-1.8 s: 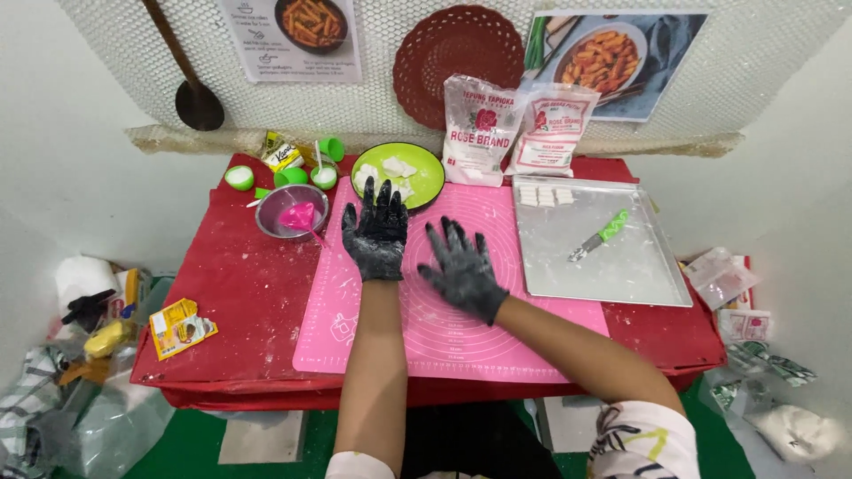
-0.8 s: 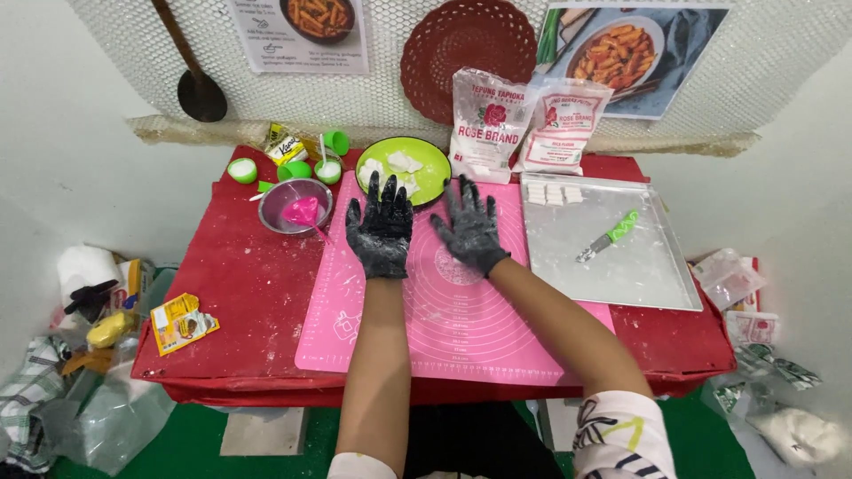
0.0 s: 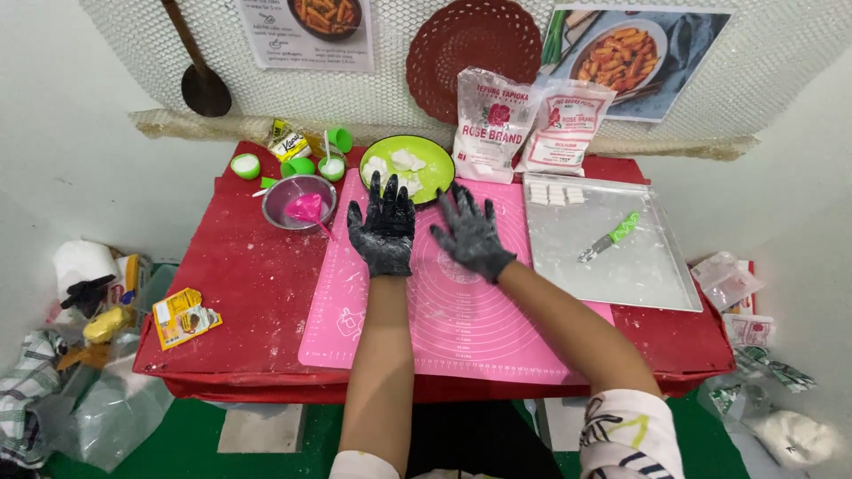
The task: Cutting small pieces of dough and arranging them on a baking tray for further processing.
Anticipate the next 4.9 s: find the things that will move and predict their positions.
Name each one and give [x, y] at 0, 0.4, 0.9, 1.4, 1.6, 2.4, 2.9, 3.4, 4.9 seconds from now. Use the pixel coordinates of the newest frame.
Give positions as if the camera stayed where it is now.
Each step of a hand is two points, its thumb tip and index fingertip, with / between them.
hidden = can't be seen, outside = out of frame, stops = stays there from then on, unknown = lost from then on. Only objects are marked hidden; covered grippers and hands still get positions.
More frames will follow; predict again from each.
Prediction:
rolled white dough strip: hidden hidden [479, 292] [479, 292] [479, 292] [482, 290] [476, 283] hidden [541, 196]
right hand: [428, 229]/[435, 191] [431, 217]/[445, 184] [465, 263]/[471, 218] [568, 246]/[565, 220] [504, 286]/[497, 262] [488, 292]/[484, 279] [478, 275]/[474, 260] [587, 227]/[587, 216] [541, 176]/[544, 173]

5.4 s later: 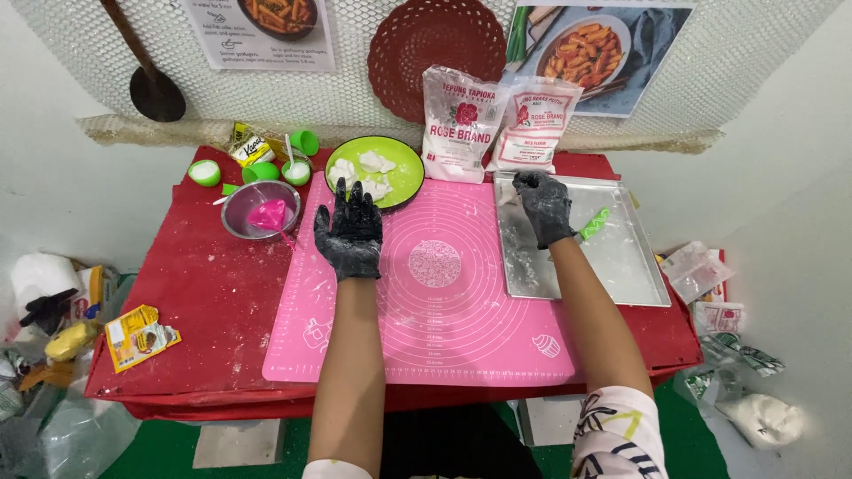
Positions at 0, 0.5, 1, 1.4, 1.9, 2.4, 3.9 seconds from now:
green-handled knife: [584, 233] [584, 233] [584, 233] [584, 233] [584, 233] [584, 233] [519, 236]
right hand: [517, 177]/[520, 178] [523, 193]/[527, 190] [527, 198]/[534, 196] [532, 199]/[534, 200] [537, 196]/[539, 198] [574, 204]/[568, 198] [514, 250]/[521, 222]

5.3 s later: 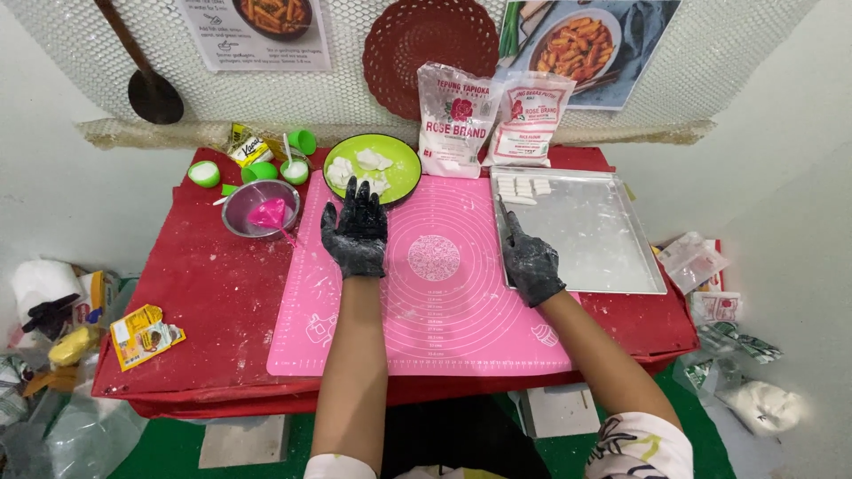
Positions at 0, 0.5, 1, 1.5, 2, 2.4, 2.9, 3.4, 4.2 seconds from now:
green-handled knife: [510, 229] [497, 221] [490, 224] [534, 224] [527, 225] [526, 227] [522, 230] stops
right hand: [510, 242]/[509, 217] [504, 239]/[501, 213] [500, 240]/[497, 227] [533, 232]/[541, 210] [524, 229]/[526, 227] [529, 233]/[532, 217] [517, 234]/[520, 246] stops

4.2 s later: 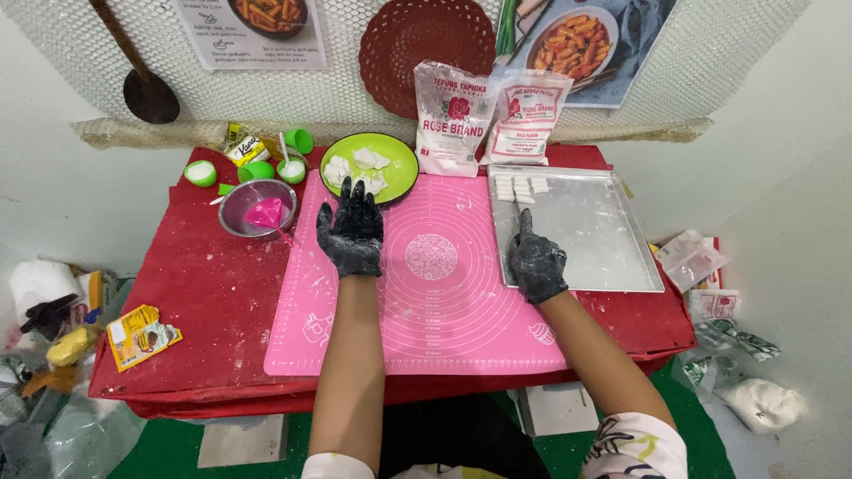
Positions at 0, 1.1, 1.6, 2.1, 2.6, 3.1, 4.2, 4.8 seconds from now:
green-handled knife: [519, 230] [540, 226] [540, 226] [537, 230] [542, 222] [493, 245] [469, 253] [466, 269]
right hand: [515, 235]/[521, 248] [540, 233]/[545, 215] [538, 234]/[544, 216] [532, 237]/[537, 246] [536, 234]/[547, 216] [504, 249]/[495, 245] [484, 268]/[471, 247] [533, 202]/[538, 189]

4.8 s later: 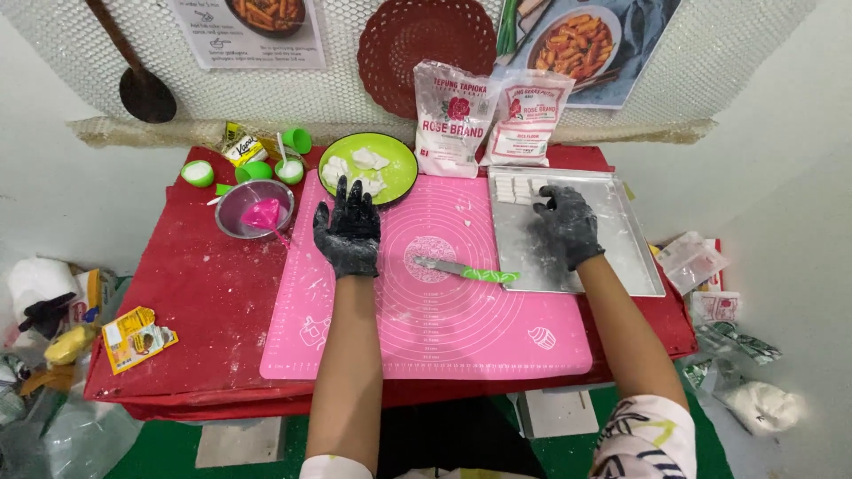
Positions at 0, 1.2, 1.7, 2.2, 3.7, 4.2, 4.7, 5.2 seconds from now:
green-handled knife: [465, 270] [463, 273] [540, 212] [531, 224] [526, 228] [526, 229] [592, 222] [597, 235]
left hand: [321, 201]/[341, 180] [321, 200]/[342, 181] [323, 201]/[342, 181] [324, 200]/[345, 180] [323, 202]/[344, 181] [324, 203]/[345, 181] [323, 202]/[344, 182] [339, 202]/[364, 183]
right hand: [533, 203]/[538, 190] [462, 292]/[461, 263] [537, 231]/[547, 204] [530, 240]/[536, 215] [528, 241]/[535, 221] [528, 240]/[535, 219] [587, 238]/[602, 209] [575, 241]/[589, 224]

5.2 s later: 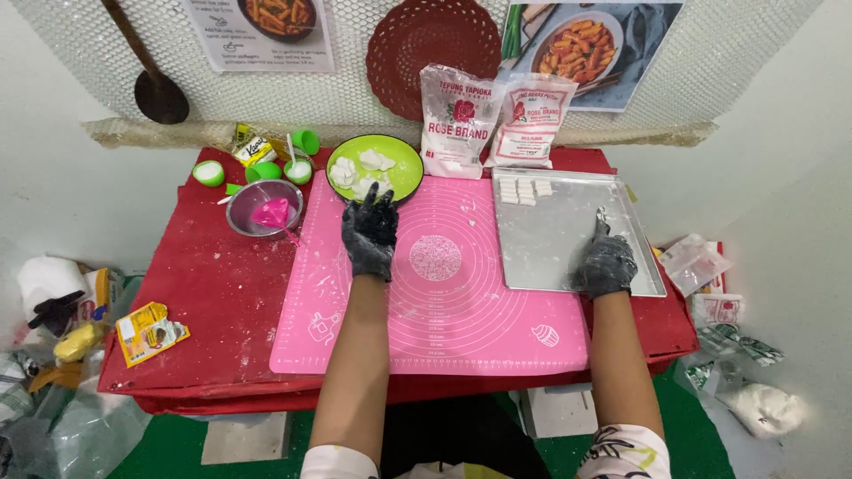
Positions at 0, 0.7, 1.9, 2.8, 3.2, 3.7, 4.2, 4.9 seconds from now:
white dough lump: [377, 188] [377, 188] [368, 186] [363, 185] [358, 186] [357, 187] [357, 186] [368, 187]
small white dough piece: hidden hidden hidden hidden [375, 176] [381, 166] [408, 169] [447, 174]
left hand: [349, 203]/[374, 185] [362, 200]/[361, 188] [359, 202]/[359, 183] [360, 201]/[362, 189] [360, 201]/[360, 189] [360, 199]/[363, 191] stops
right hand: [582, 243]/[595, 226] [442, 194]/[431, 178] [364, 196]/[370, 181] [368, 192]/[372, 184] [369, 186]/[369, 170] [380, 170]/[370, 153] [369, 181]/[368, 182] [442, 177]/[438, 171]

